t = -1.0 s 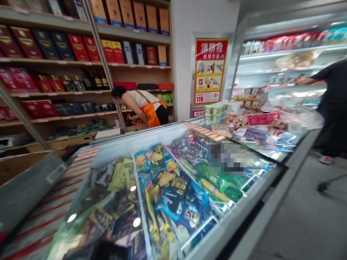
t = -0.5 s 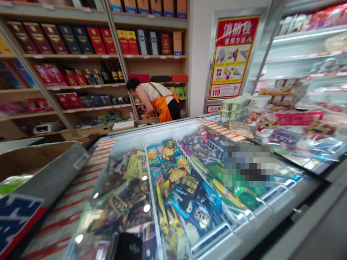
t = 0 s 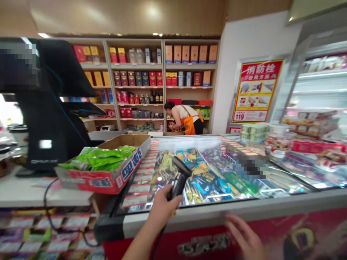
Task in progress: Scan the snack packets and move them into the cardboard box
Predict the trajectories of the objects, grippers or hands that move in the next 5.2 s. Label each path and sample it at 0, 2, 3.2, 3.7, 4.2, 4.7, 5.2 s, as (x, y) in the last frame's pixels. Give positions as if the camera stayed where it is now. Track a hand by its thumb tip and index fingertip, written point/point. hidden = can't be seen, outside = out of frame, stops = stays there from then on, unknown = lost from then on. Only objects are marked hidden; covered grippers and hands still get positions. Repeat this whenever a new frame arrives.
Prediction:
black barcode scanner: (181, 176) (185, 154) (178, 159) (177, 159) (187, 150) (203, 148) (196, 151)
green snack packet: hidden hidden (166, 146) (166, 145) (174, 152) (191, 153) (186, 153)
left hand: (184, 196)/(179, 197) (150, 149)/(147, 143) (163, 150)/(162, 151) (162, 150)/(161, 151) (171, 155)/(170, 152) (189, 151)/(188, 149) (140, 152)/(133, 149)
right hand: (222, 216)/(222, 210) (181, 155)/(182, 155) (174, 160)/(177, 163) (174, 160)/(176, 164) (183, 148)/(185, 152) (200, 147)/(199, 149) (192, 152)/(192, 152)

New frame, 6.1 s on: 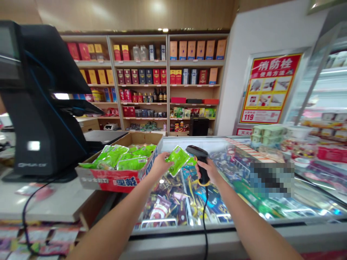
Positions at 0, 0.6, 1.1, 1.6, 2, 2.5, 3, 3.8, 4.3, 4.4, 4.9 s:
black barcode scanner: (200, 160) (195, 164) (199, 162) (205, 158) (201, 159) (193, 161) (195, 178) (219, 174) (207, 165) (205, 163) (205, 161)
green snack packet: (178, 160) (172, 160) (173, 161) (194, 160) (190, 164) (190, 164) (190, 164) hidden hidden hidden hidden
green snack packet: hidden hidden hidden hidden hidden (130, 155) (166, 177) (192, 169) (195, 164) (192, 162) (188, 159)
left hand: (171, 162)/(171, 158) (170, 163)/(167, 163) (171, 163)/(168, 163) (191, 157)/(188, 156) (168, 156)/(169, 155) (134, 158)/(130, 158) (166, 165)/(166, 168) (185, 162)/(186, 164) (197, 173)/(196, 162) (194, 171)/(194, 161) (135, 179)/(138, 163)
right hand: (197, 162)/(196, 163) (192, 167)/(194, 169) (195, 162)/(196, 164) (200, 157)/(201, 158) (197, 160)/(197, 160) (188, 163)/(189, 166) (189, 185)/(196, 193) (212, 172)/(214, 176) (203, 162)/(205, 164) (200, 160)/(202, 162) (199, 159)/(202, 161)

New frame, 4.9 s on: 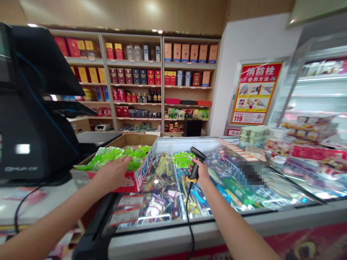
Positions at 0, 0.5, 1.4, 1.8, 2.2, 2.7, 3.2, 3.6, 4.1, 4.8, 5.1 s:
black barcode scanner: (197, 160) (188, 161) (174, 160) (174, 161) (173, 164) (181, 160) (200, 164) (179, 161) (178, 163) (176, 164) (174, 164)
red cardboard box: (118, 162) (108, 162) (101, 164) stops
green snack packet: hidden hidden (119, 148) (154, 159) (154, 158) (160, 161) (184, 159) (187, 158) stops
green snack packet: hidden hidden hidden hidden hidden hidden hidden hidden (127, 151) (151, 157) (151, 158)
left hand: (131, 179)/(134, 164) (99, 183)/(104, 174) (122, 151)/(118, 147) (153, 159)/(148, 158) (151, 160)/(148, 159) (157, 160)/(154, 161) (179, 164)/(180, 160) (146, 149)/(147, 149) (125, 160)/(123, 155) (147, 157)/(146, 158) (146, 158)/(144, 160)
right hand: (192, 159)/(195, 160) (183, 159)/(185, 161) (170, 163)/(172, 164) (170, 163)/(172, 167) (169, 166)/(171, 170) (176, 160)/(178, 164) (194, 162)/(196, 165) (174, 161)/(176, 165) (173, 164)/(175, 166) (171, 165)/(173, 168) (169, 168)/(172, 172)

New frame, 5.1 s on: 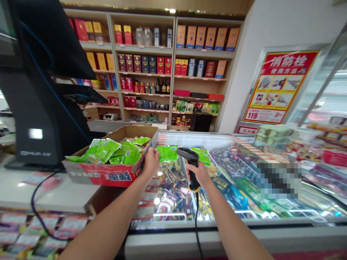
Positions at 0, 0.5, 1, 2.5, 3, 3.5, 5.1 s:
black barcode scanner: (190, 162) (192, 162) (216, 163) (196, 163) (199, 160) (192, 167) (204, 160)
green snack packet: (167, 153) (169, 154) (199, 159) (208, 159) (208, 159) (208, 159) hidden
green snack packet: hidden hidden hidden (109, 147) (173, 160) (169, 163) (203, 159)
left hand: (158, 152)/(157, 153) (160, 153)/(158, 155) (191, 160)/(189, 161) (109, 140)/(98, 140) (166, 156)/(166, 153) (164, 161)/(164, 159) (166, 144)/(165, 143)
right hand: (185, 165)/(188, 170) (187, 163)/(189, 169) (210, 161)/(213, 165) (190, 163)/(192, 167) (194, 161)/(193, 161) (188, 173)/(190, 174) (198, 160)/(201, 165)

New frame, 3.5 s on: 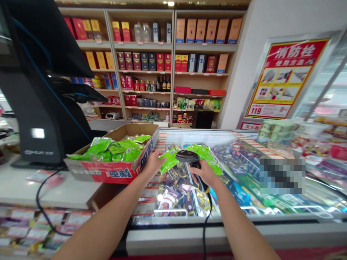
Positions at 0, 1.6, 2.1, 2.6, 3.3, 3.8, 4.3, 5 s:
black barcode scanner: (192, 163) (205, 157) (184, 158) (186, 157) (192, 153) (186, 158) (190, 157) (210, 153)
green snack packet: (169, 160) (201, 155) (201, 155) (201, 155) (201, 155) (201, 155) (201, 155) hidden
green snack packet: hidden hidden (99, 145) (127, 147) (169, 150) (165, 149) (170, 154) (196, 154)
left hand: (165, 159)/(164, 156) (166, 141)/(165, 140) (100, 150)/(90, 149) unknown
right hand: (189, 169)/(191, 171) (199, 156)/(201, 161) (178, 159)/(181, 163) (180, 158)/(183, 162) (187, 155)/(186, 155) (182, 161)/(184, 165) (186, 156)/(188, 161) (203, 151)/(206, 155)

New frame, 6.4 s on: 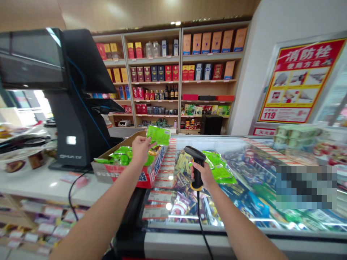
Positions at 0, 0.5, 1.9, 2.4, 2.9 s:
black barcode scanner: (196, 162) (198, 160) (236, 157) (205, 157) (194, 161)
green snack packet: (158, 135) (176, 155) (214, 159) stops
left hand: (152, 136)/(145, 140) (170, 158)/(167, 161) (207, 155)/(204, 152) (166, 139)/(165, 138) unknown
right hand: (192, 162)/(192, 164) (193, 162)/(194, 165) (228, 155)/(231, 160) (200, 156)/(202, 161) (189, 163)/(191, 166)

